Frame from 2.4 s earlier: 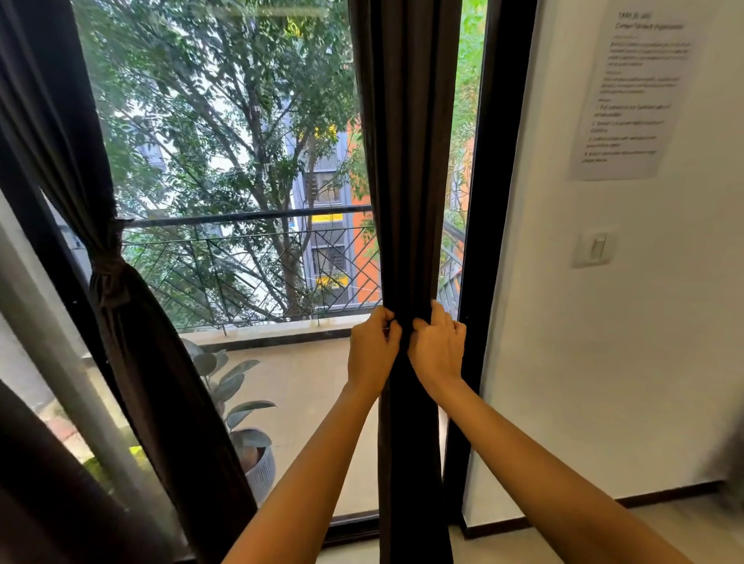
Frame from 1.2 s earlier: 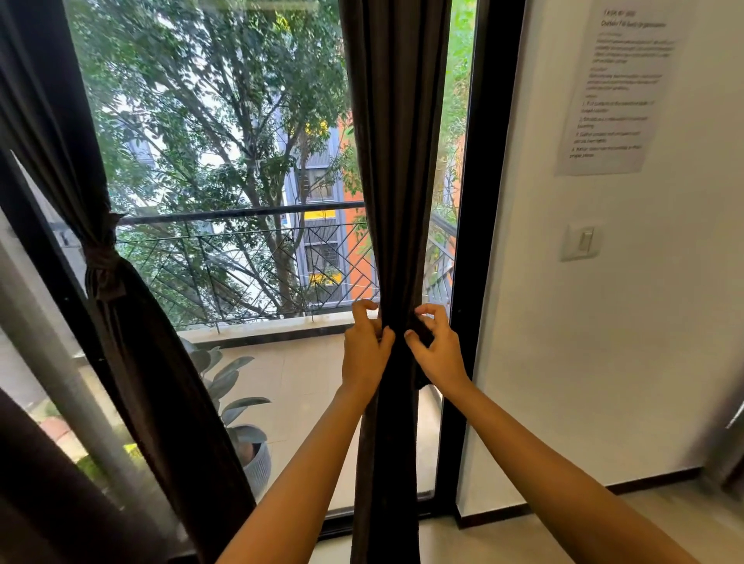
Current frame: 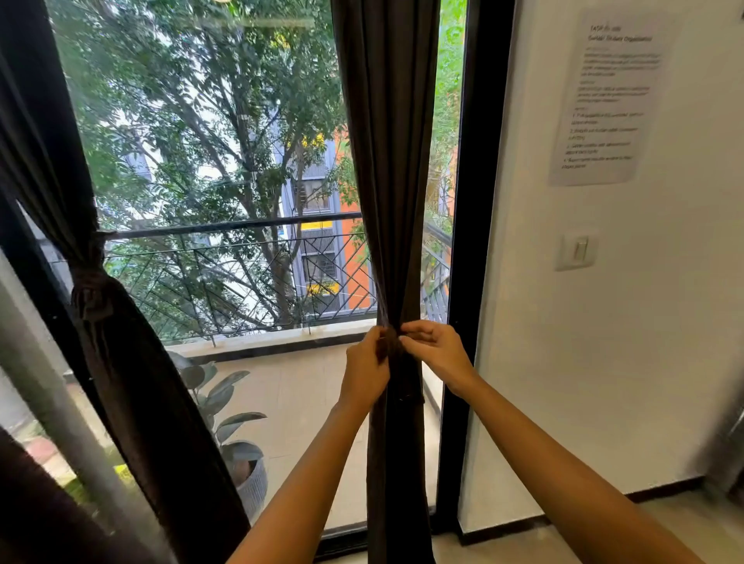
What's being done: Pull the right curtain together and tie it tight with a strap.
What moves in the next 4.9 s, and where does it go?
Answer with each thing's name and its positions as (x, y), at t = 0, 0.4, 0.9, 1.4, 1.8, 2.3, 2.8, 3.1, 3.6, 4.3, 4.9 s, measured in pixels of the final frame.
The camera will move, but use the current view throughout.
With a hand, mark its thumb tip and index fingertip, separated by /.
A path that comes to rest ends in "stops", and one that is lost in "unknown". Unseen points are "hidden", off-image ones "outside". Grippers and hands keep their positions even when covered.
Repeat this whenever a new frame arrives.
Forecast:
dark brown fabric strap: (398, 344) (397, 344) (395, 331) (400, 330) (398, 327) (401, 325) (398, 324) (398, 321) (396, 322) (395, 320) (400, 326)
left hand: (395, 346)/(392, 333) (396, 337)/(397, 340) (385, 325)/(394, 335) (393, 324)/(396, 325) (389, 323)/(394, 317) (392, 323)/(389, 317) (389, 321)/(395, 319) (390, 321)/(393, 320) (386, 319)/(391, 321) (382, 319)/(384, 315) (394, 306)/(398, 314)
right hand: (402, 340)/(402, 327) (403, 337)/(402, 328) (400, 331)/(403, 318) (404, 329)/(405, 324) (404, 328)/(399, 325) (406, 323)/(400, 315) (405, 323)/(409, 323) (405, 318)/(398, 305) (404, 319)/(399, 314) (407, 316)/(398, 305) (408, 319)/(397, 303)

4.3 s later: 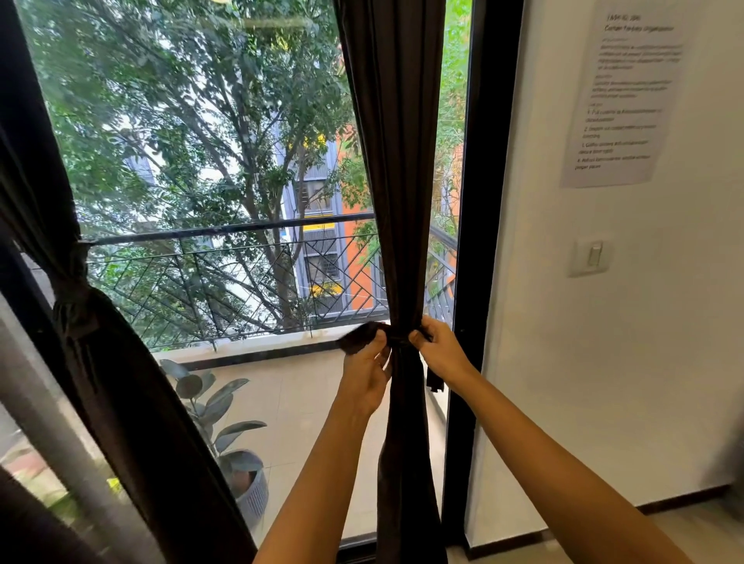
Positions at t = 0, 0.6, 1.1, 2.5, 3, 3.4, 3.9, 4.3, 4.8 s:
dark brown curtain: (405, 277) (404, 275) (404, 277) (408, 280) (403, 282) (406, 285) (411, 291) (410, 290) (400, 288)
dark brown fabric strap: (398, 336) (403, 342) (406, 343) (411, 343) (408, 352) (410, 357) (414, 355) (416, 355) (404, 348)
left hand: (384, 335)/(386, 330) (397, 321)/(400, 328) (376, 331)/(387, 340) (418, 358)/(418, 357) (402, 351)/(405, 355) (405, 345)/(408, 355) (405, 351)/(415, 356) (414, 355)/(416, 361) (404, 358)/(409, 358)
right hand: (410, 332)/(401, 319) (412, 335)/(400, 316) (418, 332)/(411, 327) (418, 332)/(427, 343) (403, 370)/(406, 365) (417, 378)/(413, 368) (422, 362)/(414, 349) (418, 362)/(433, 368) (400, 349)/(406, 352)

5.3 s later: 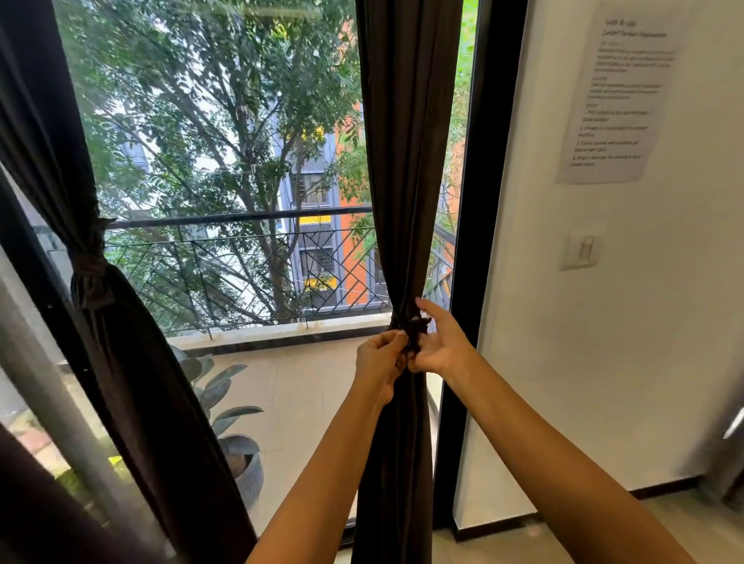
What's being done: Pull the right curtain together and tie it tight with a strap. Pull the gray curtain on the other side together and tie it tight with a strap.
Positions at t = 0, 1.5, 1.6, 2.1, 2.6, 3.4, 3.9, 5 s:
dark brown curtain: (405, 270) (427, 270) (430, 269) (414, 254) (414, 254) hidden hidden hidden
dark brown fabric strap: (407, 324) (426, 329) (428, 328) (415, 300) (415, 300) hidden hidden hidden
left hand: (404, 336)/(408, 337) (426, 356)/(411, 344) (428, 357)/(414, 347) (480, 370)/(463, 370) (623, 347)/(605, 342) outside outside outside
right hand: (407, 309)/(402, 322) (444, 289)/(440, 288) (446, 291)/(442, 290) (476, 317)/(478, 329) (658, 337)/(664, 346) outside outside outside

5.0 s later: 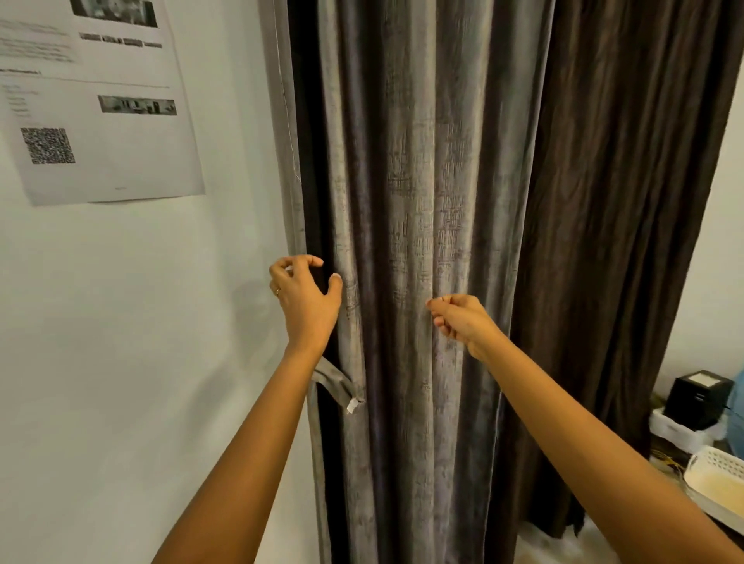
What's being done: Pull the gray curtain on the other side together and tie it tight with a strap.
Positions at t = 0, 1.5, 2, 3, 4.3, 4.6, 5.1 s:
gray curtain: (409, 279) (386, 81) (367, 67) (302, 59) (306, 132) (305, 166) (337, 206)
left hand: (336, 275)/(319, 263) (281, 23)/(272, 39) (282, 17)/(272, 28) (220, 7)/outside (241, 125)/(260, 122) (242, 179)/(244, 163) (292, 229)/(288, 217)
right hand: (425, 301)/(431, 309) outside outside outside (348, 131)/(352, 125) (356, 191)/(354, 186) (375, 254)/(376, 250)

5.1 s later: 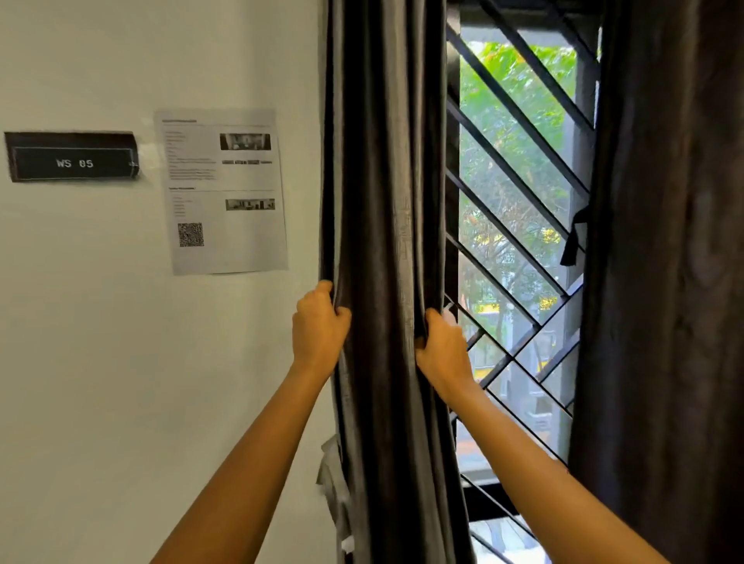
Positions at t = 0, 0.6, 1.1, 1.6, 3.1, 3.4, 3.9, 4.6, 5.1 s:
gray curtain: (386, 285) (399, 314) (406, 349) (395, 369) (430, 412) (426, 425) (414, 426) (417, 416) (431, 420)
gray fabric strap: (334, 488) (334, 488) (334, 488) (334, 488) (334, 488) (334, 488) (334, 488) (334, 488) outside
left hand: (337, 306)/(336, 294) (336, 354)/(336, 352) (327, 402)/(324, 386) (367, 454)/(369, 437) (423, 508)/(421, 510) (415, 522)/(415, 535) (417, 554)/(394, 535) (403, 545)/(399, 541) (412, 544)/(412, 543)
right hand: (421, 335)/(422, 331) (468, 369)/(463, 353) (481, 417)/(480, 406) (419, 462)/(418, 448) (439, 539)/(434, 527) (425, 553)/(420, 562) outside (442, 563)/(459, 557) outside/(424, 544)

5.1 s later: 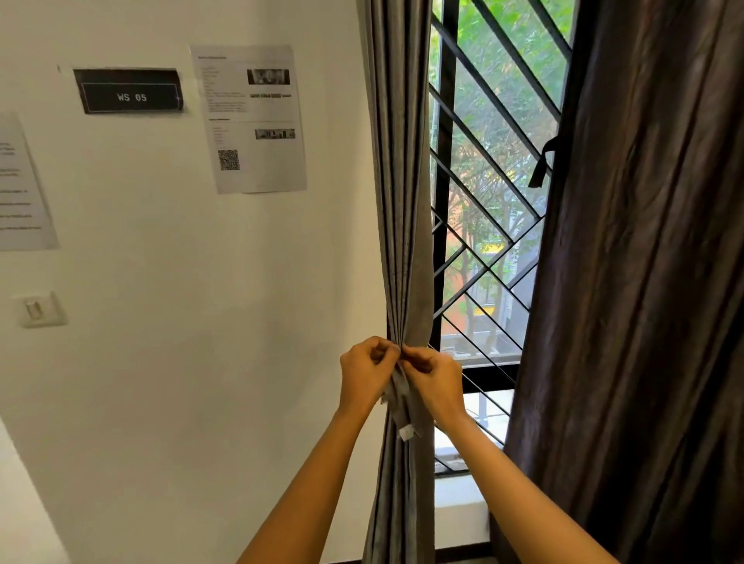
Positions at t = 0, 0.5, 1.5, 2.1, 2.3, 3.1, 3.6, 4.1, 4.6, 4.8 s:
gray fabric strap: (399, 393) (411, 385) (411, 349) stops
left hand: (393, 343)/(393, 345) (401, 352)/(405, 345) (413, 352)/(409, 350) (418, 349)/(411, 341) (413, 344)/(411, 342) (410, 339)/(411, 341) (407, 339)/(405, 338) (411, 337)/(397, 319) (410, 341)/(405, 345) (409, 341)/(410, 342)
right hand: (400, 362)/(400, 346) (406, 368)/(412, 349) (423, 352)/(416, 351) (424, 355)/(425, 349) (422, 351)/(423, 338) (421, 337)/(416, 336) (423, 339)/(418, 342) (419, 339)/(414, 333) (425, 338)/(418, 335) (427, 341)/(420, 340)

